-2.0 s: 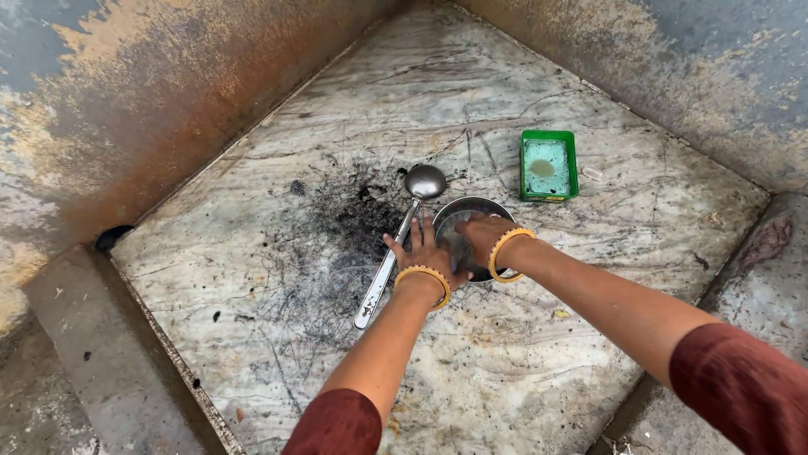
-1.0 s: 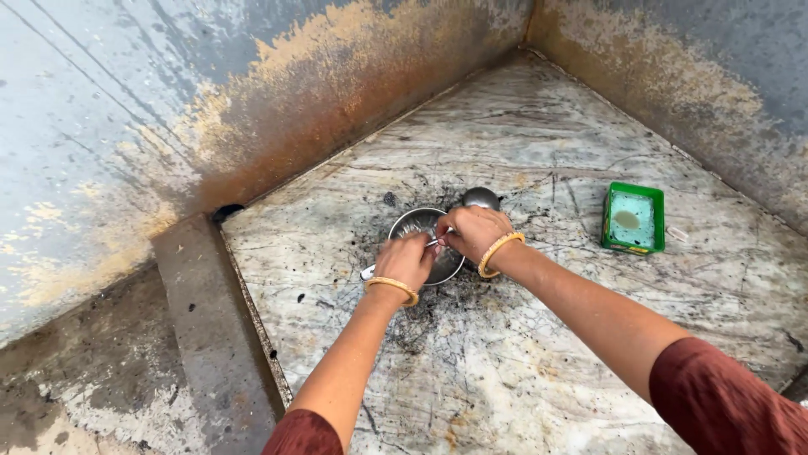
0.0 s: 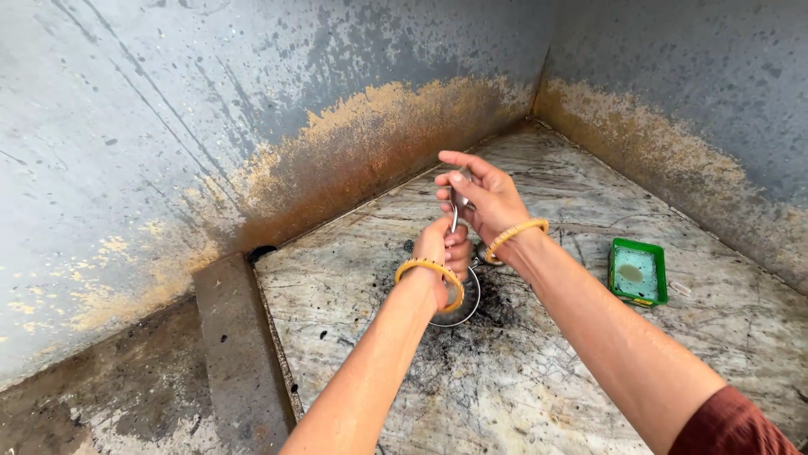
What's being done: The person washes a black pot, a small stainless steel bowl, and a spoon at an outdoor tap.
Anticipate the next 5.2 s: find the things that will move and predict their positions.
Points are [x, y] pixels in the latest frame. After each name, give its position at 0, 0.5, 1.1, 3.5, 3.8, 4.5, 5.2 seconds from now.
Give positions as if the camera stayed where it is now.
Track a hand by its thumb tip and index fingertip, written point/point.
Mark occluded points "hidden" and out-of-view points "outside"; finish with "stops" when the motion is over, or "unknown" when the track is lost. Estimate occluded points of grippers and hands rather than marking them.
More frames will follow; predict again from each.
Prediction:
small steel spoons: [456, 215] [439, 169] [449, 145] [463, 50] [466, 65] [450, 134] hidden
left hand: [452, 212]/[449, 241] [434, 173]/[437, 209] [446, 152]/[450, 165] outside outside [449, 131]/[464, 139] [439, 133]/[464, 152]
right hand: [456, 172]/[446, 159] [440, 132]/[444, 147] [451, 99]/[451, 124] unknown

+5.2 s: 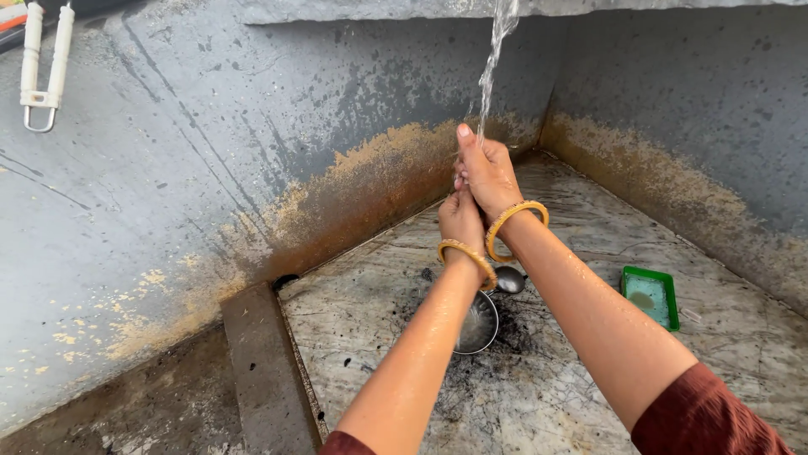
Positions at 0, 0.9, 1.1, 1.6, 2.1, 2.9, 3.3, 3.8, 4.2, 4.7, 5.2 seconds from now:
small steel spoons: hidden [465, 182] [469, 173] [477, 178] [471, 213] [467, 210] [482, 213] [464, 192] [465, 168] [480, 146] [493, 113]
left hand: [462, 181]/[484, 198] [464, 205]/[476, 197] [468, 197]/[478, 218] [474, 222]/[482, 228] [482, 229]/[485, 241] [469, 213]/[462, 223] [489, 217]/[490, 241] [462, 215]/[467, 209] [464, 202]/[454, 187] [481, 183]/[477, 175] [502, 134]/[504, 132]
right hand: [462, 126]/[466, 167] [462, 193]/[459, 180] [471, 177]/[467, 177] [473, 171]/[470, 162] [468, 173]/[468, 201] [489, 179]/[476, 193] [484, 174]/[489, 191] [469, 169]/[460, 161] [471, 152]/[467, 140] [482, 117]/[473, 110] outside

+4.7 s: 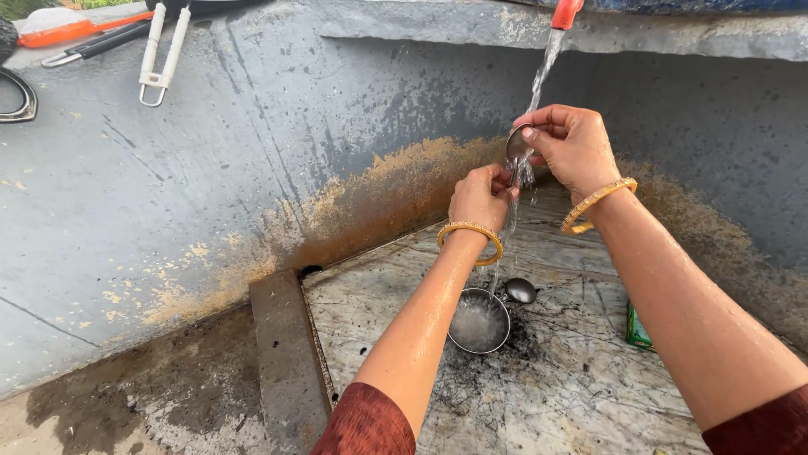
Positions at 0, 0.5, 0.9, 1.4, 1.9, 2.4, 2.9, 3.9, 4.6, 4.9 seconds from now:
small steel spoons: [518, 158] [532, 131] [544, 112] [547, 102] [530, 88] [376, 128] [150, 54] [120, 49] [109, 30] [109, 30]
left hand: [514, 192]/[510, 184] [539, 149]/[541, 148] [554, 121]/[554, 124] [559, 104]/[560, 108] [536, 101]/[534, 97] [367, 146]/[359, 145] [119, 69]/[108, 69] [66, 58]/[91, 42] [348, 122]/[361, 90] [473, 252]/[475, 246]
right hand: [524, 132]/[517, 125] [601, 8]/outside outside outside outside [383, 106]/[384, 103] [140, 35]/[126, 26] [104, 54]/[104, 41] [384, 98]/[375, 91] [490, 209]/[484, 204]

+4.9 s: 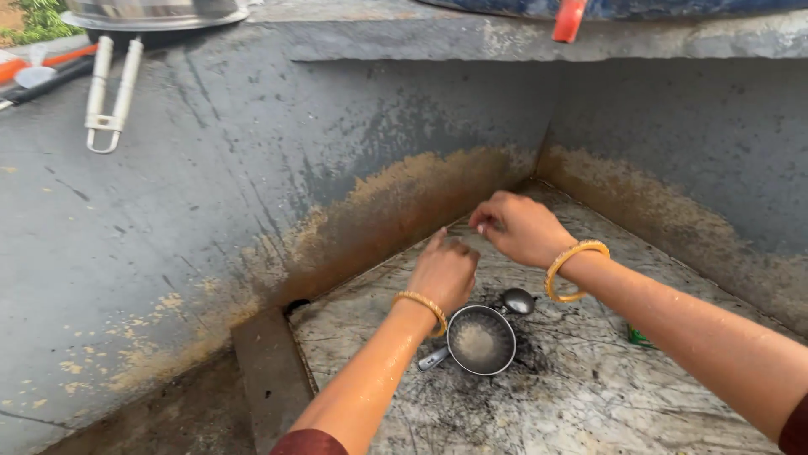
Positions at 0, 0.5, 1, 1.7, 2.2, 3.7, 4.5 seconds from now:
small stainless steel bowl: [481, 340] [479, 338] [492, 333] [516, 193] [548, 121] [518, 173] [495, 199]
left hand: [469, 273]/[470, 266] [478, 382]/[476, 381] [482, 311]/[484, 314] [499, 160]/[509, 169] [539, 80]/[544, 78] [507, 163]/[514, 153] [444, 175]/[458, 189]
right hand: [483, 227]/[475, 223] [508, 319]/[498, 317] [494, 312]/[490, 312] [555, 92]/[555, 87] outside [537, 121]/[527, 145] [527, 136]/[529, 157]

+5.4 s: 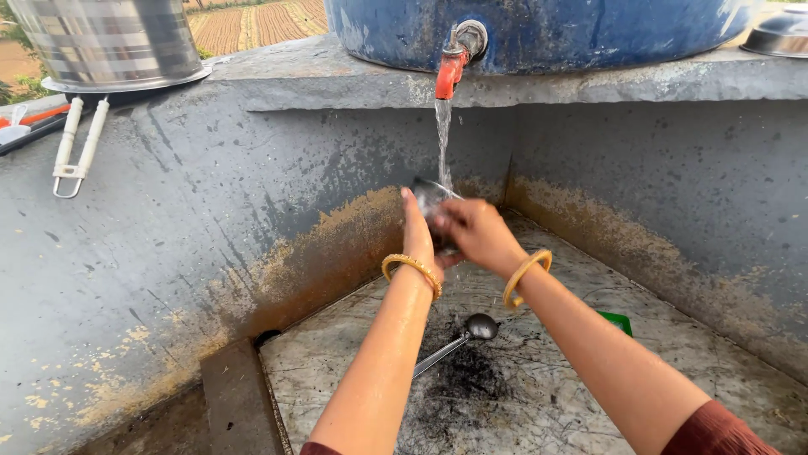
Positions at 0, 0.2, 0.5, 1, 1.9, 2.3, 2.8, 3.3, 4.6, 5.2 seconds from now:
small stainless steel bowl: [436, 212] [441, 220] [459, 246] [453, 248] [447, 264] [443, 283] [449, 271] [458, 256] [391, 354] [381, 406]
left hand: [402, 198]/[447, 206] [410, 217]/[402, 210] [421, 230]/[419, 233] [418, 239]/[418, 231] [405, 246]/[403, 241] [422, 263]/[436, 272] [411, 241]/[429, 264] [393, 237]/[425, 262] [369, 304]/[372, 331] [384, 353]/[377, 362]
right hand: [442, 207]/[436, 205] [450, 263]/[426, 249] [469, 295]/[472, 258] [476, 231]/[460, 234] [423, 281]/[428, 293] [440, 263]/[465, 275] [481, 229]/[473, 243] [470, 237]/[469, 250] [450, 363]/[444, 349] [451, 378]/[433, 361]

